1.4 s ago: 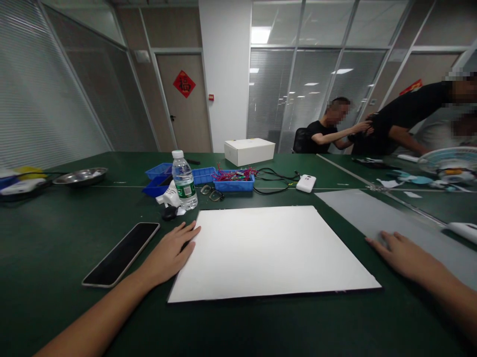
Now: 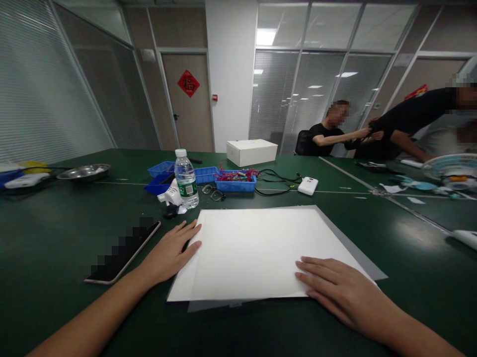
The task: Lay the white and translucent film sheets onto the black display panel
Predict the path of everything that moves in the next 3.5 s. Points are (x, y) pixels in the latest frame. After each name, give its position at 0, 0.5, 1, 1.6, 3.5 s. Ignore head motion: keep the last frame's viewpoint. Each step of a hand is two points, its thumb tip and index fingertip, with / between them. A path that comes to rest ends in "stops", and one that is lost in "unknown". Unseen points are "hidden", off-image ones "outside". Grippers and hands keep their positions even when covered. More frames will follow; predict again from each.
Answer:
translucent film sheet: (272, 253) (267, 250) (264, 251) (264, 251) (268, 237)
white film sheet: (265, 251) (265, 251) (265, 251) (265, 251) (268, 239)
left hand: (201, 243)/(201, 225) (202, 245)/(200, 224) (196, 241)/(200, 226) (195, 241)/(201, 226) (185, 240)/(196, 225)
right hand: (314, 291)/(295, 277) (310, 307)/(287, 283) (329, 260)/(325, 235) (346, 242)/(339, 234) (364, 268)/(385, 247)

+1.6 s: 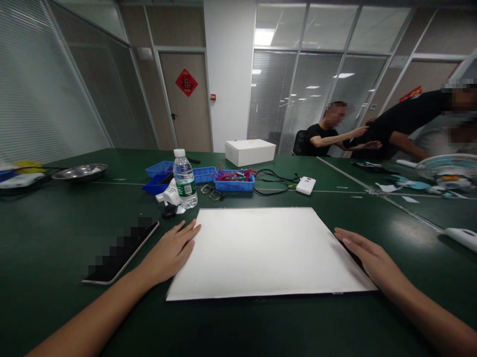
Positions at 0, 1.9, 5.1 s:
translucent film sheet: (263, 250) (267, 236) hidden
white film sheet: (263, 251) (267, 238) hidden
left hand: (194, 241)/(200, 225) (184, 240)/(195, 225) (199, 241)/(206, 227)
right hand: (343, 241)/(336, 233) (360, 265)/(380, 244) (344, 292)/(327, 268)

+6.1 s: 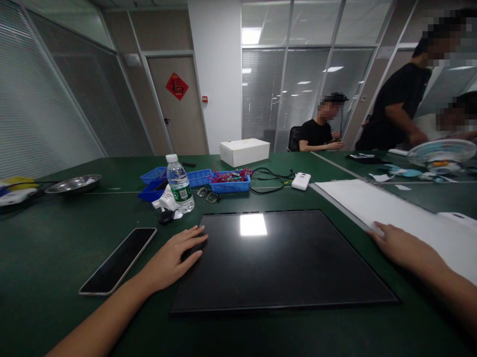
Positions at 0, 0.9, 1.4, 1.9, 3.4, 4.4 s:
frosted grey-white film sheet: (365, 203) (335, 180) (297, 244) hidden (270, 248) (270, 248)
left hand: (200, 252)/(207, 238) (201, 255)/(209, 238) (202, 250)/(203, 230) (207, 263)/(210, 234) (208, 226)/(205, 212) (203, 221)/(196, 231)

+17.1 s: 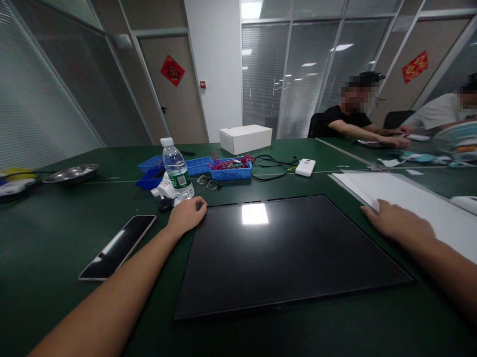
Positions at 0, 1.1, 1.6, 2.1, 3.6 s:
white film sheet: hidden (404, 209) (404, 209) (412, 206) (279, 248)
frosted grey-white film sheet: hidden (278, 232) (276, 247) (276, 247) hidden
left hand: (205, 206)/(205, 207) (202, 199)/(197, 213) (208, 207)/(197, 218) stops

